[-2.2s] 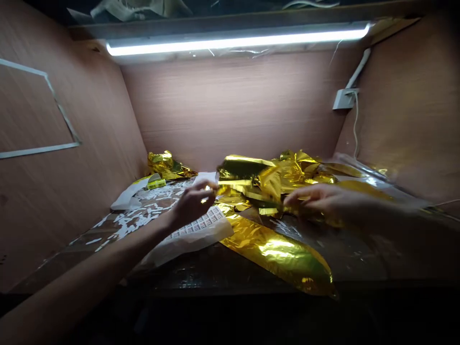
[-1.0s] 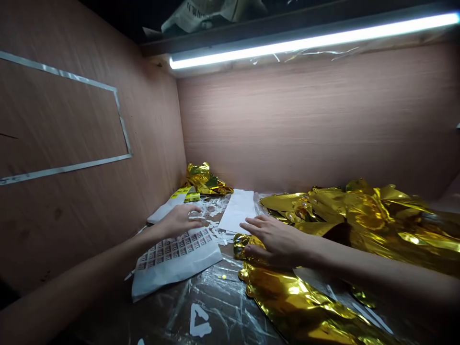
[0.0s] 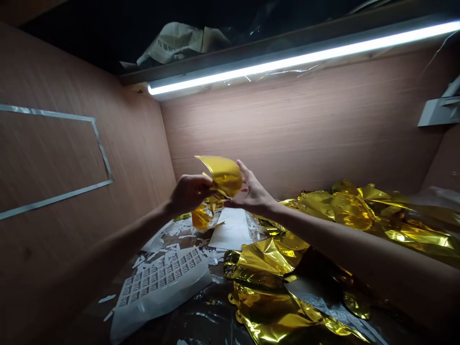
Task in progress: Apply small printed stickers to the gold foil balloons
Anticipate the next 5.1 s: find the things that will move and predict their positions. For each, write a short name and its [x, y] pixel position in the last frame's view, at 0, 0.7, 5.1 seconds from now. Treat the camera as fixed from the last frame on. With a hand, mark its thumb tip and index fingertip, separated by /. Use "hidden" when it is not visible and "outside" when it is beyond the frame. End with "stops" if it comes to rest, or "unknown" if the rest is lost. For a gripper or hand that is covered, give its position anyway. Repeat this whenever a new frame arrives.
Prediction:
gold foil balloon: [218, 182] [268, 166] outside
left hand: [219, 196]/[213, 191] [242, 184]/[243, 179] [185, 153]/[182, 151]
right hand: [229, 205]/[232, 174] [295, 164]/[303, 163] [316, 300]/[294, 279]

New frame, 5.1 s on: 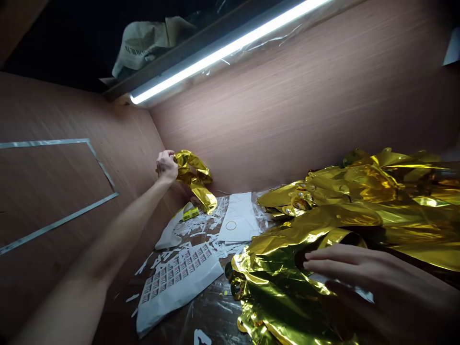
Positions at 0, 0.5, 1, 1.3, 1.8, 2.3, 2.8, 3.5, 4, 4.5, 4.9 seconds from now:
sheet of printed CE stickers: [178, 280] [178, 280] [178, 280] [178, 280] [178, 280] [178, 280] [178, 280] [208, 262] [262, 296] [251, 293] [251, 292]
gold foil balloon: [194, 176] [253, 266] [316, 337] hidden hidden [331, 236] outside [298, 332] stops
left hand: [179, 155]/[176, 153] [211, 203]/[229, 195] [271, 277]/[262, 252] [256, 267]/[253, 258] [261, 272]/[260, 267] [243, 217]/[251, 224] [253, 264]/[248, 268] [192, 277]/[203, 270] [263, 320]/[254, 255] [253, 260]/[247, 241] [257, 268]/[248, 252]
right hand: [325, 283]/[296, 265] [253, 235]/[241, 175] [335, 262]/[347, 279] [430, 312]/[424, 319] outside [295, 85]/[285, 106] [285, 307]/[267, 268] [261, 277]/[252, 237] [265, 275]/[253, 250] [260, 261]/[252, 250] [262, 254]/[264, 262]

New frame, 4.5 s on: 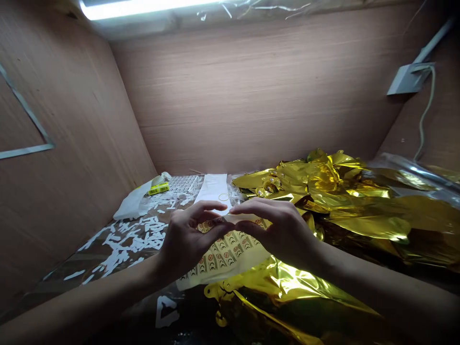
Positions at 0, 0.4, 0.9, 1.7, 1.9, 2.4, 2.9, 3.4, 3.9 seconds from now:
sheet of printed CE stickers: [224, 255] [218, 237] [214, 239] [216, 248] [215, 250] [211, 250] [215, 257] [216, 261] [210, 276]
left hand: [229, 227]/[225, 210] [231, 235]/[224, 221] [233, 238]/[229, 223] [235, 246]/[229, 227] [235, 246]/[228, 232] [230, 241]/[229, 239] [230, 247]/[229, 241] [222, 239]/[228, 243] [228, 235]/[229, 252]
right hand: [236, 227]/[230, 217] [238, 222]/[239, 229] [234, 231]/[233, 225] [235, 230]/[235, 238] [234, 233]/[238, 241] [235, 233]/[234, 237] [241, 235]/[238, 244] [235, 235]/[235, 241] [240, 240]/[231, 240]

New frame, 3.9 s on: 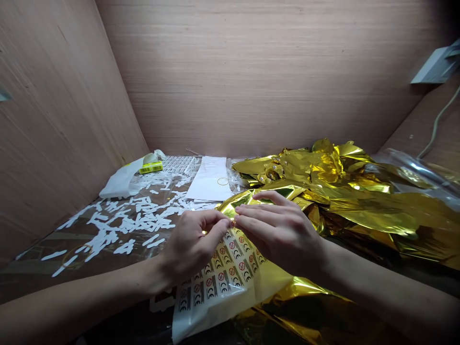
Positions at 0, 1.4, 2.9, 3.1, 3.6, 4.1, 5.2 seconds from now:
sheet of printed CE stickers: [224, 278] [298, 336] [304, 344] [304, 344] outside outside [302, 341]
gold foil balloon: [302, 289] [302, 289] [302, 289] [257, 229] [286, 201] [307, 180] [328, 182]
left hand: [232, 221]/[231, 239] [272, 312]/[273, 300] [280, 328]/[279, 288] [278, 329]/[280, 287] [276, 340]/[281, 293] [276, 333]/[284, 291] [270, 286]/[279, 281]
right hand: [245, 227]/[235, 227] [224, 237]/[216, 217] [245, 212]/[241, 202] [252, 216]/[246, 203] unknown

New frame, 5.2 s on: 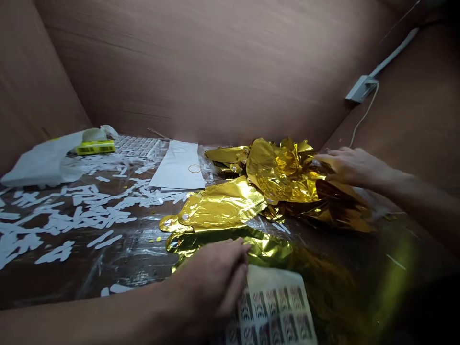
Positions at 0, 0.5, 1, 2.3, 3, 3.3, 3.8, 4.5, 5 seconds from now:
sheet of printed CE stickers: [270, 309] [236, 276] [236, 262] [236, 262] [235, 264] [235, 265] [234, 266] [228, 265] [227, 265]
left hand: [243, 268]/[250, 263] [234, 226]/[231, 222] [232, 228]/[229, 219] [228, 233]/[224, 228] [225, 232]/[222, 228] [225, 232]/[222, 228] [224, 232]/[221, 229] [228, 230]/[234, 233] [228, 228]/[232, 233]
right hand: [316, 177]/[309, 165] [237, 229]/[236, 227] [241, 222]/[241, 221] [235, 233]/[236, 230] [235, 233]/[234, 230] [233, 235]/[234, 234] [234, 235]/[233, 236] [234, 233]/[236, 234] [238, 229]/[233, 225]

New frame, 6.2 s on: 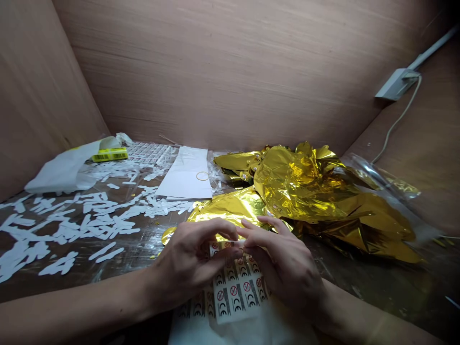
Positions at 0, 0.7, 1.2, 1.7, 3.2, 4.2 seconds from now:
sheet of printed CE stickers: [234, 299] [232, 303] [246, 311] [284, 332] [277, 314] [276, 342]
small printed sticker: hidden [239, 247] [256, 245] [270, 202] [218, 235] [216, 245]
left hand: [237, 252]/[241, 245] [237, 252]/[240, 255] [240, 269]/[234, 248] [242, 329]/[248, 323] [247, 307]/[246, 307] [245, 315]/[244, 324]
right hand: [253, 246]/[241, 248] [250, 249]/[241, 240] [264, 244]/[266, 247] [278, 205]/[289, 187] [213, 242]/[224, 229] [217, 246]/[225, 235]

